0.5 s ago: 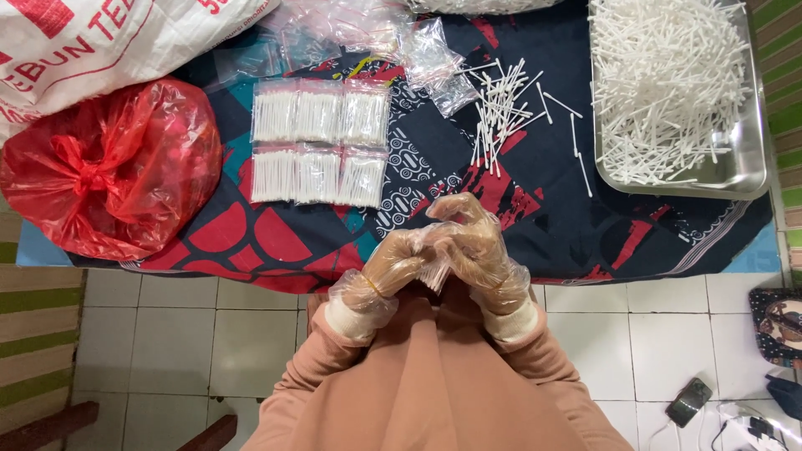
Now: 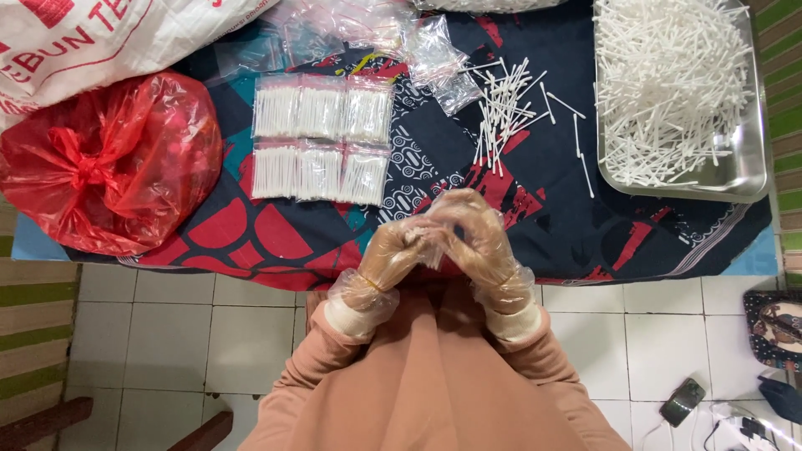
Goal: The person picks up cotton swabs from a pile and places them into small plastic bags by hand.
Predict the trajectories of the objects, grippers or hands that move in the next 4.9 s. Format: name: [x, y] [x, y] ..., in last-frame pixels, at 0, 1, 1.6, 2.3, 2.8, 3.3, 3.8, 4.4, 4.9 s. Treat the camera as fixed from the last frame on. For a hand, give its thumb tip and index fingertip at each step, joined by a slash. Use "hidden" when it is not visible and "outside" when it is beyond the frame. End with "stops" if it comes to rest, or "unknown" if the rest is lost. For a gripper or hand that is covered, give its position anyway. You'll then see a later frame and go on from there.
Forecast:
small zip bag of cotton swabs: [430, 246] [432, 230] [432, 233] [418, 214] [338, 175] [306, 172] [307, 166] [307, 156] [270, 165]
left hand: [436, 235]/[445, 223] [424, 219]/[424, 220] [420, 220]/[425, 217] [413, 219]/[416, 221] [282, 177]/[289, 160] [266, 184]/[269, 170] [287, 194]/[275, 179] [296, 202]/[275, 188] [279, 198]/[267, 177]
right hand: [431, 230]/[427, 218] [447, 217]/[445, 223] [450, 216]/[450, 220] [428, 211]/[423, 213] [345, 159]/[352, 127] [315, 160]/[308, 142] [315, 151]/[316, 131] [312, 140]/[315, 111] [279, 159]/[275, 144]

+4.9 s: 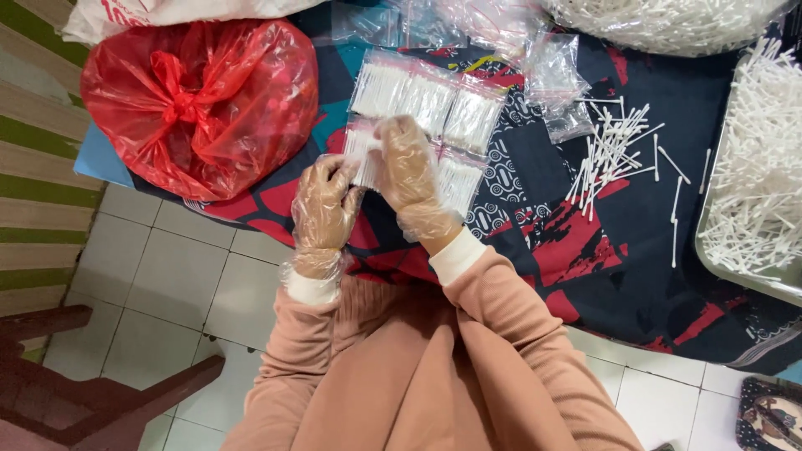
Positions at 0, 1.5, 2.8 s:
bunch of white cotton swabs: [604, 157] [605, 154] [584, 249]
left hand: [362, 190]/[357, 167] [589, 179]/[582, 176] [583, 233]/[572, 234]
right hand: [375, 152]/[380, 137] [589, 174]/[603, 170] [575, 248]/[565, 256]

